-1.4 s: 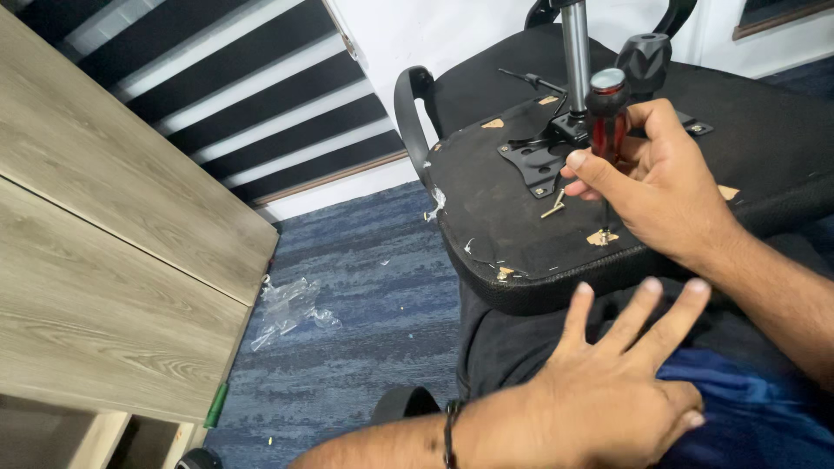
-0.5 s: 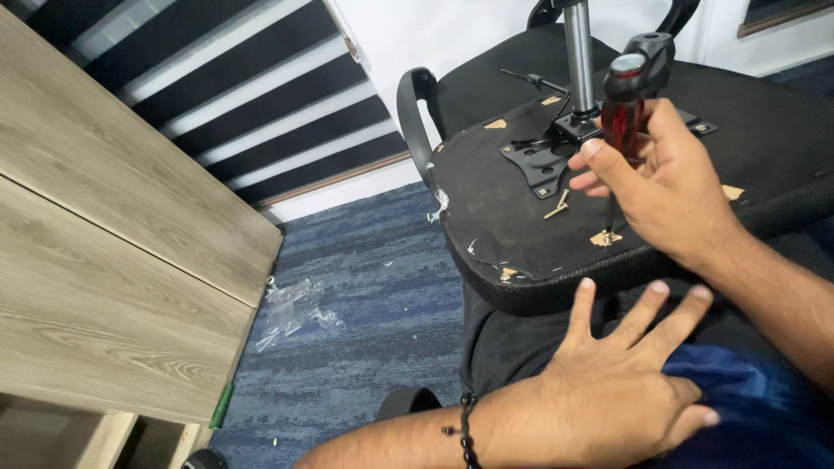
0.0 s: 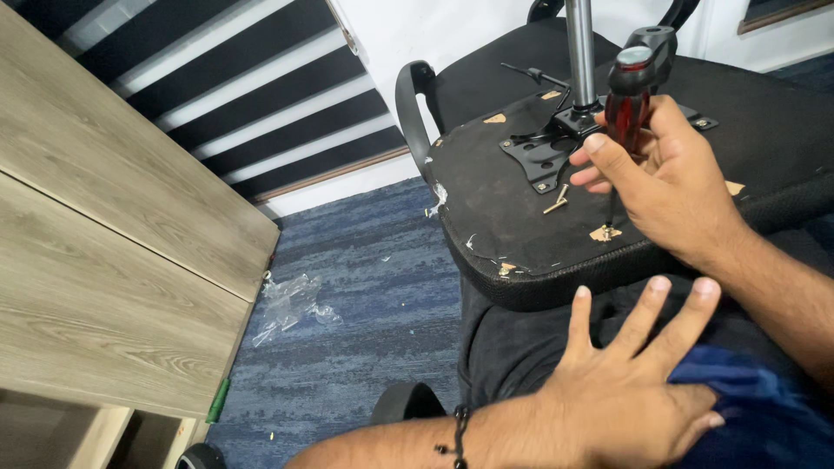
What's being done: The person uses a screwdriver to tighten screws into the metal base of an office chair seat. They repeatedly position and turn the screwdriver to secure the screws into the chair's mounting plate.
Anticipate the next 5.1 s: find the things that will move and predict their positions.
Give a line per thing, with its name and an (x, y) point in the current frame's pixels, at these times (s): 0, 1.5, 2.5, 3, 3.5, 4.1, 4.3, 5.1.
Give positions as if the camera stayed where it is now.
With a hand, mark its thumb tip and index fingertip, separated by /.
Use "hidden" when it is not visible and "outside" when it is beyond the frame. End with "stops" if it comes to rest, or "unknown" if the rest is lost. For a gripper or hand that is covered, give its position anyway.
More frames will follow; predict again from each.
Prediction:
red and black screwdriver: (625, 121) (591, 137) (597, 132) (610, 130) (598, 132) (617, 150) (620, 134) (609, 132)
left hand: (705, 440)/(678, 426) (617, 221)/(611, 222) (613, 219)/(609, 224) (613, 220)/(608, 219) (615, 222)/(606, 223) (616, 226)/(594, 216) (614, 222)/(608, 215) (617, 222)/(615, 220)
right hand: (595, 144)/(601, 123) (604, 184)/(601, 155) (602, 195)/(596, 180) (604, 195)/(607, 190) (604, 193)/(598, 184) (587, 202)/(611, 205) (600, 195)/(594, 193) (610, 191)/(594, 178)

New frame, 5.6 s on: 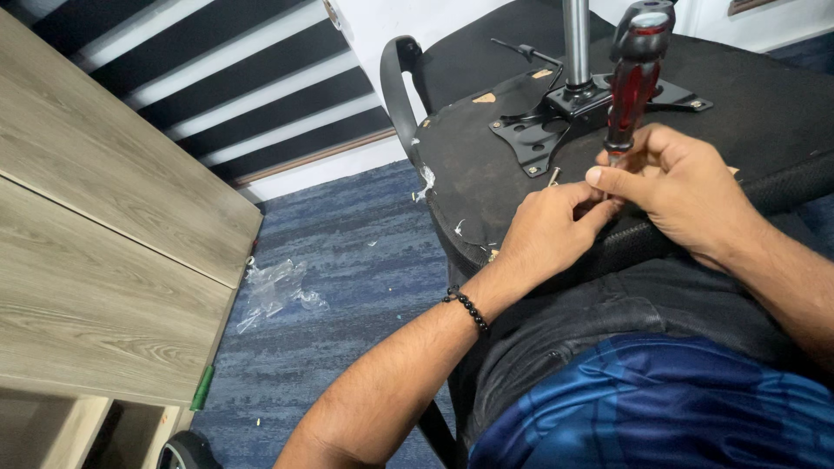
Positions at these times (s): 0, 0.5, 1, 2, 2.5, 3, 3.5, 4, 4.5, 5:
red and black screwdriver: (627, 108) (595, 119) (631, 115) (600, 115) (587, 125) (577, 127) (574, 127) (591, 123) (579, 124) (570, 129)
right hand: (601, 176)/(603, 165) (597, 182)/(587, 186) (596, 182)/(613, 175) (602, 175)/(597, 177) (597, 182)/(592, 162) (594, 178)/(585, 188) (593, 178)/(585, 181) (597, 182)/(598, 176) (595, 180)/(581, 172) (587, 185)/(592, 176)

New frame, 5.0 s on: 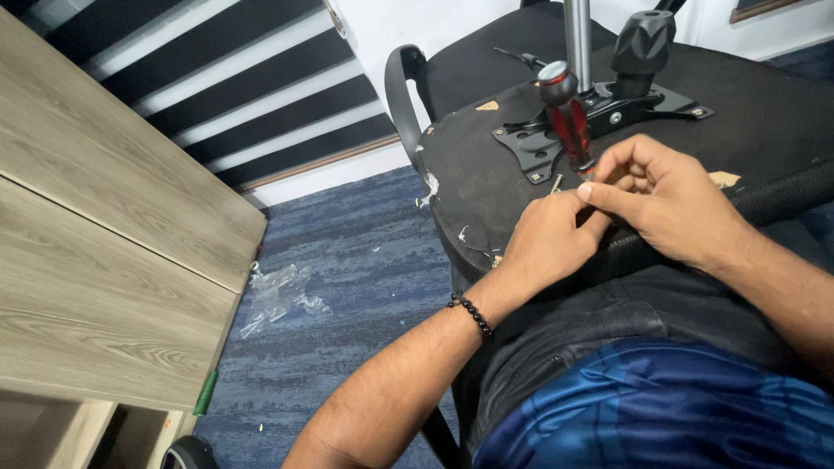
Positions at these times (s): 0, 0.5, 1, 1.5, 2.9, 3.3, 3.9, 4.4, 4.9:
red and black screwdriver: (572, 135) (592, 144) (607, 121) (608, 128) (624, 135) (624, 136) (629, 132) (648, 127) (676, 128)
left hand: (610, 210)/(599, 212) (613, 212)/(601, 211) (613, 210)/(606, 214) (616, 211)/(603, 216) (620, 212)/(604, 219) (618, 213)/(603, 222) (621, 216)/(608, 217) (623, 216)/(611, 212) (627, 221)/(615, 211)
right hand: (589, 191)/(594, 181) (590, 196)/(599, 196) (601, 179)/(593, 162) (599, 175)/(609, 158) (600, 174)/(600, 164) (599, 175)/(596, 171) (602, 173)/(597, 173) (612, 165)/(601, 185) (612, 171)/(606, 193)

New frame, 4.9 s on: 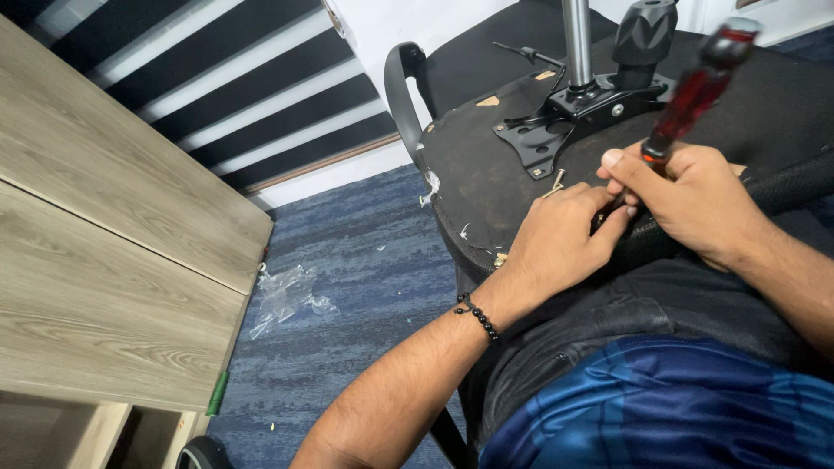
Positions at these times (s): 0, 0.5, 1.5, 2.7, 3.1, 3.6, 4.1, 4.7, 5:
red and black screwdriver: (679, 117) (665, 114) (613, 120) (726, 95) (777, 73) (820, 72) (789, 110) (799, 112) (684, 84)
black office chair seat with metal base: (627, 150) (627, 150) (627, 150) (626, 147) (628, 149) (625, 149) (595, 154) (589, 158) (603, 155)
left hand: (630, 213)/(618, 204) (622, 205)/(616, 204) (615, 205)/(611, 207) (661, 264)/(629, 189) (659, 268)/(634, 188) (663, 264)/(634, 185) (684, 253)/(683, 182) (644, 244)/(627, 237) (668, 242)/(642, 233)
right hand: (615, 162)/(609, 185) (614, 174)/(602, 165) (596, 171)/(607, 175) (711, 108)/(737, 112) (733, 86)/(757, 86) (769, 99)/(786, 101) (761, 133)/(781, 130) (761, 133)/(788, 128) (649, 117)/(653, 100)

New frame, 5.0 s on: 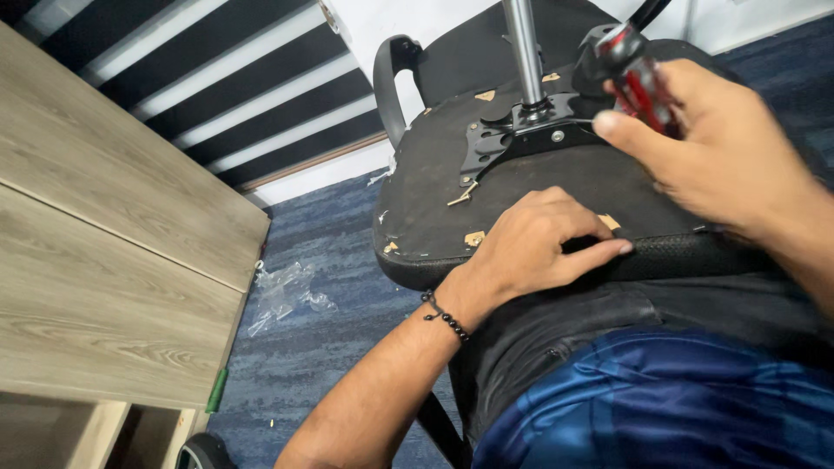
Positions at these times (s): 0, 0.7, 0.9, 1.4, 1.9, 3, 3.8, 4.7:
red and black screwdriver: (645, 94) (619, 165) (606, 179) (604, 179) (608, 180) (615, 173) (620, 167) (621, 167)
small metal screw: (457, 201) (457, 201) hidden hidden hidden (559, 196) hidden hidden
left hand: (627, 252)/(606, 241) (581, 199)/(519, 155) (556, 189)/(512, 158) (482, 200)/(499, 163) (511, 182)/(520, 157) (567, 202)/(569, 186) (616, 236)/(620, 221) (605, 226)/(588, 216)
right hand: (609, 127)/(618, 109) (594, 187)/(624, 177) (586, 202)/(605, 179) (586, 204)/(604, 184) (588, 203)/(606, 186) (594, 195)/(618, 176) (598, 189)/(622, 175) (599, 189)/(621, 174)

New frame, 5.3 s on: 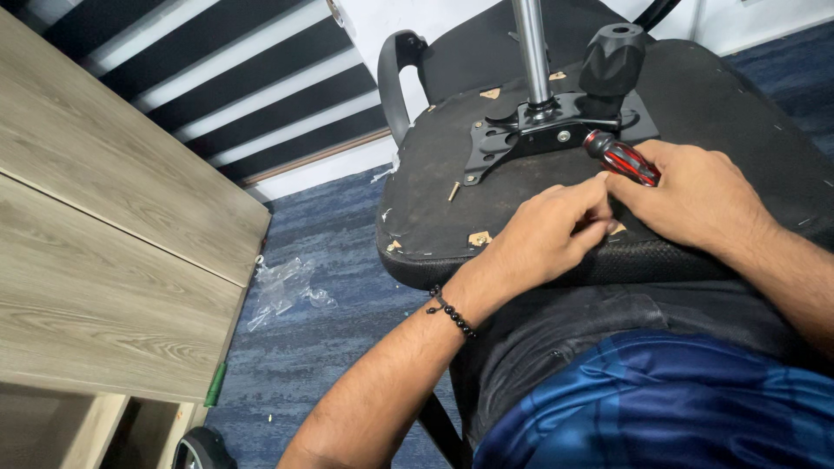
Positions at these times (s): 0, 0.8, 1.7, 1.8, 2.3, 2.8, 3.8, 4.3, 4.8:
small metal screw: hidden (593, 220) hidden hidden hidden (604, 213) stops
left hand: (612, 227)/(601, 218) (620, 230)/(608, 219) (630, 216)/(612, 208) (629, 212)/(611, 208) (626, 215)/(611, 211) (619, 221)/(611, 207) (626, 221)/(613, 217) stops

